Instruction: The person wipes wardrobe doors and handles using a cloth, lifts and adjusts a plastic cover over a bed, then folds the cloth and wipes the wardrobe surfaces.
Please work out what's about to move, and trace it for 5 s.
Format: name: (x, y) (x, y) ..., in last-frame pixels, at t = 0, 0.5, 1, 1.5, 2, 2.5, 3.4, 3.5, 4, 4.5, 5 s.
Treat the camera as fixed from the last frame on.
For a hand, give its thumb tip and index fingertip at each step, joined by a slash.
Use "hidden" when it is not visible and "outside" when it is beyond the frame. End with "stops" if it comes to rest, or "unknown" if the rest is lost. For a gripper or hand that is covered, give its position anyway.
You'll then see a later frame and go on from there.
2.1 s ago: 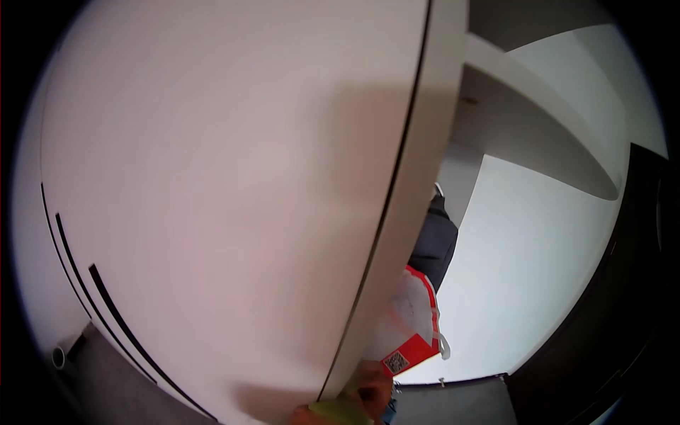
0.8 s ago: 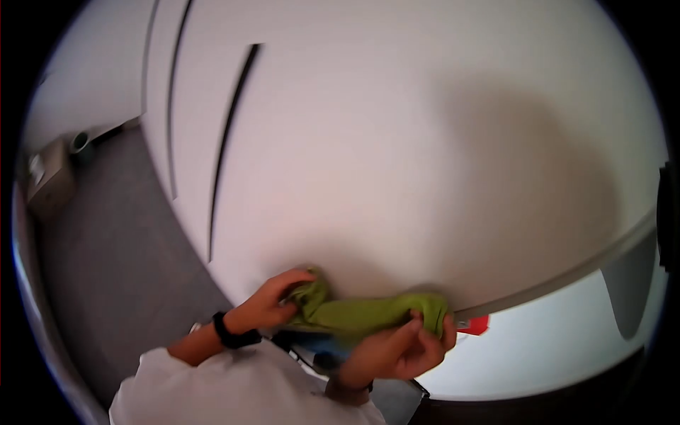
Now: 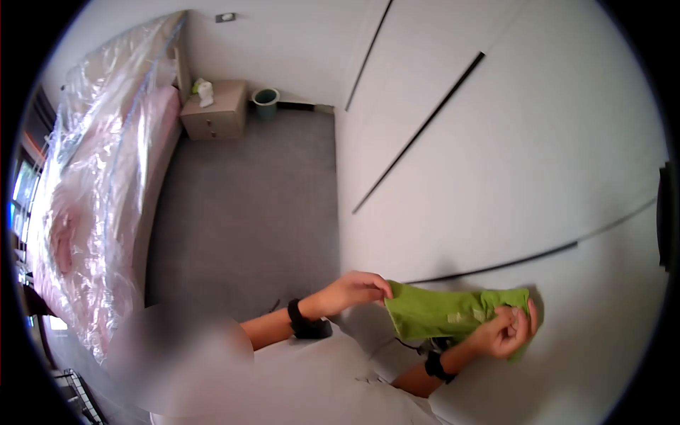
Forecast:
green cleaning cloth: (452, 314) (448, 273) (449, 148) (417, 93) (386, 64) (375, 23) (390, 6) (398, 14) (397, 19) (391, 12) (391, 17)
left hand: (379, 294)/(390, 296) (399, 238)/(395, 255) (414, 122)/(421, 135) (397, 80)/(397, 88) (355, 59)/(357, 65) (342, 30)/(346, 36) (380, 7)/(377, 11) (387, 16)/(383, 19) (373, 24)/(370, 27) stops
right hand: (519, 309)/(523, 309) (499, 263)/(499, 260) (486, 153)/(486, 152) (458, 99)/(458, 95) (409, 62)/(409, 54) (390, 13)/(388, 10) (404, 3)/outside (410, 10)/(412, 6) (411, 12)/(414, 9) (409, 5)/(408, 2) (408, 9)/(409, 8)

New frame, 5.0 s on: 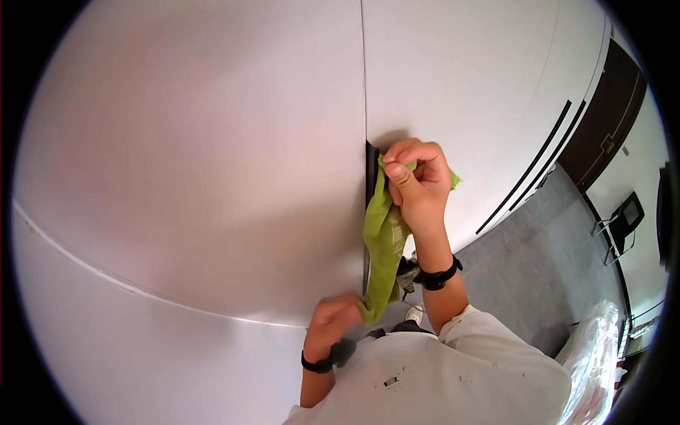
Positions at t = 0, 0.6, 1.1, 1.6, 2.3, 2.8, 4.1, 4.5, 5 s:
green cleaning cloth: (384, 236) (381, 232) (389, 231) (443, 212) (514, 226) (548, 199) (578, 356) (584, 366) (586, 386)
left hand: (355, 308)/(357, 322) (349, 311)/(353, 320) (356, 297)/(361, 307) (388, 258)/(391, 247) (501, 195)/(503, 190) (544, 171)/(543, 166) (598, 347)/(595, 350) (590, 361)/(587, 363) (594, 380)/(591, 383)
right hand: (392, 167)/(402, 160) (385, 151)/(399, 141) (388, 175)/(398, 167) (458, 171)/(467, 162) (526, 236)/(526, 232) (553, 225)/(555, 231) (559, 383)/(556, 383) (558, 406)/(549, 410) (578, 417)/(579, 416)

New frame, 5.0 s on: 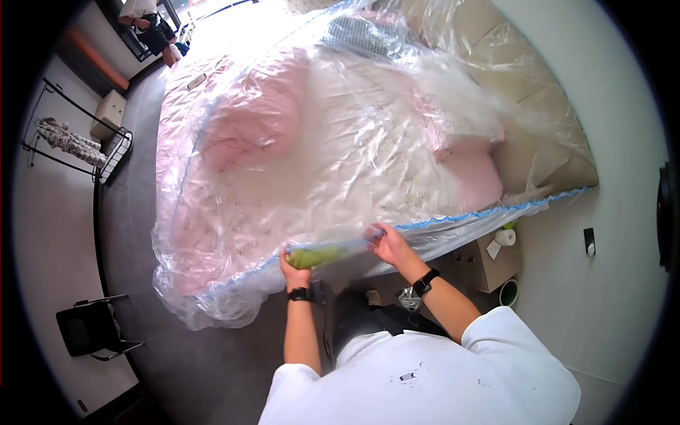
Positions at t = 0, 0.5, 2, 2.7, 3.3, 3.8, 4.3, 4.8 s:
green cleaning cloth: (313, 257) (291, 276) (354, 308) (332, 324) (317, 310) (300, 333) (300, 380) (250, 392)
clear plastic cover with blue edge: (345, 149) (355, 176) (391, 205) (384, 222) (382, 243) (345, 238) (332, 262) (346, 259)
left hand: (284, 249)/(290, 246) (318, 288)/(313, 282) (343, 297)/(340, 303) (320, 315)/(314, 320) (304, 296)/(311, 293) (298, 325)/(298, 322) (299, 371)/(305, 370) (254, 385)/(257, 384)
right hand: (379, 222)/(374, 222) (432, 226)/(418, 227) (419, 264)/(419, 266) (418, 266)/(414, 270) (422, 281)/(416, 281) (389, 337)/(383, 335) (345, 386)/(343, 379) (277, 392)/(284, 386)

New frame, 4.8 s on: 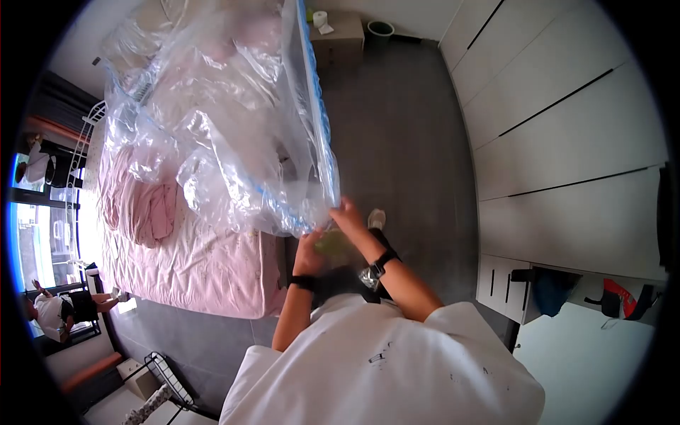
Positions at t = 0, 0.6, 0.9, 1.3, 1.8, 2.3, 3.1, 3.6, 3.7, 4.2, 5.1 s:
green cleaning cloth: (329, 243) (310, 300) (311, 328) (292, 322) (269, 288) (268, 335) (261, 361) (321, 335) (348, 333) (476, 306) (568, 280)
clear plastic cover with blue edge: (234, 117) (184, 169) (169, 208) (173, 211) (187, 207) (202, 235) (207, 89) stops
left hand: (319, 232)/(320, 230) (281, 285)/(288, 284) (284, 307)/(291, 304) (265, 299)/(276, 296) (257, 261)/(273, 262) (221, 307)/(229, 306) (243, 341)/(248, 343) (354, 321)/(354, 326) (389, 322)/(386, 327) (498, 282)/(490, 281) (575, 278)/(575, 276)
right hand: (330, 209)/(331, 202) (311, 251)/(304, 244) (301, 281)/(291, 281) (304, 286)/(295, 280) (294, 309)/(298, 303) (304, 296)/(309, 290) (306, 306)/(310, 307) (369, 331)/(365, 319) (382, 339)/(379, 323) (477, 293)/(473, 290) (574, 279)/(573, 274)

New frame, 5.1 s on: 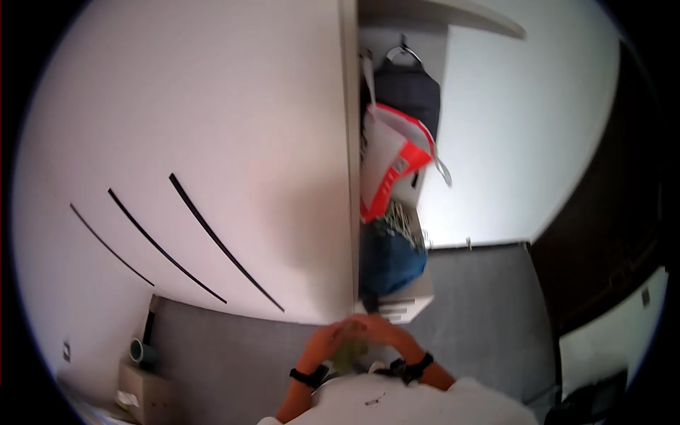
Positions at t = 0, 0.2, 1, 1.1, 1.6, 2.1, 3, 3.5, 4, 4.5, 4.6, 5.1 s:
green cleaning cloth: (348, 348) (349, 331) (170, 235) (164, 239) (139, 226) (146, 262) (86, 229) (86, 225) (84, 210) (79, 202) (80, 203) (85, 196)
left hand: (347, 335)/(348, 328) (344, 321)/(345, 313) (176, 251)/(168, 226) (166, 255)/(166, 233) (132, 226)/(134, 209) (133, 237)/(134, 232) (83, 260)/(82, 258) (87, 258)/(86, 251) (86, 255)/(84, 250) (81, 207)/(85, 208) (78, 199)/(82, 197) (78, 192)/(80, 186)
right hand: (348, 337)/(346, 325) (350, 319)/(352, 314) (171, 232)/(176, 221) (162, 238)/(165, 227) (150, 225)/(148, 217) (169, 252)/(169, 243) (92, 201)/(94, 198) (89, 208)/(88, 205) (74, 214)/(72, 207) (74, 200)/(72, 198) (79, 204)/(79, 201) (92, 213)/(94, 212)

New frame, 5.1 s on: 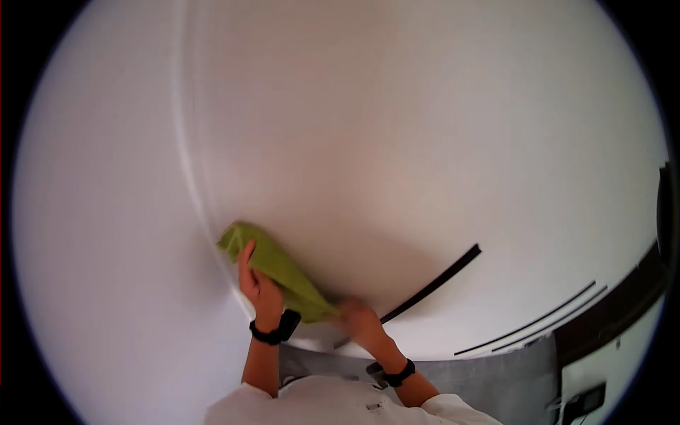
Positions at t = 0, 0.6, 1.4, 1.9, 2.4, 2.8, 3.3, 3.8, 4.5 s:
green cleaning cloth: (278, 273) (434, 237) (540, 282) (553, 290) (567, 280) (591, 283) (600, 292) stops
left hand: (253, 262)/(249, 242) (442, 233)/(444, 190) (545, 278)/(557, 250) (551, 290)/(559, 269) (581, 297)/(589, 279) (594, 291)/(601, 271) (597, 292)/(602, 277) (597, 295)/(603, 285) (594, 302)/(591, 297)
right hand: (331, 316)/(344, 314) (438, 320)/(446, 325) (520, 335)/(520, 340) (561, 328)/(564, 332) (558, 310)/(567, 303) (585, 311)/(591, 312) (602, 303)/(605, 305) (608, 291)/(611, 290) (610, 288)/(613, 278)

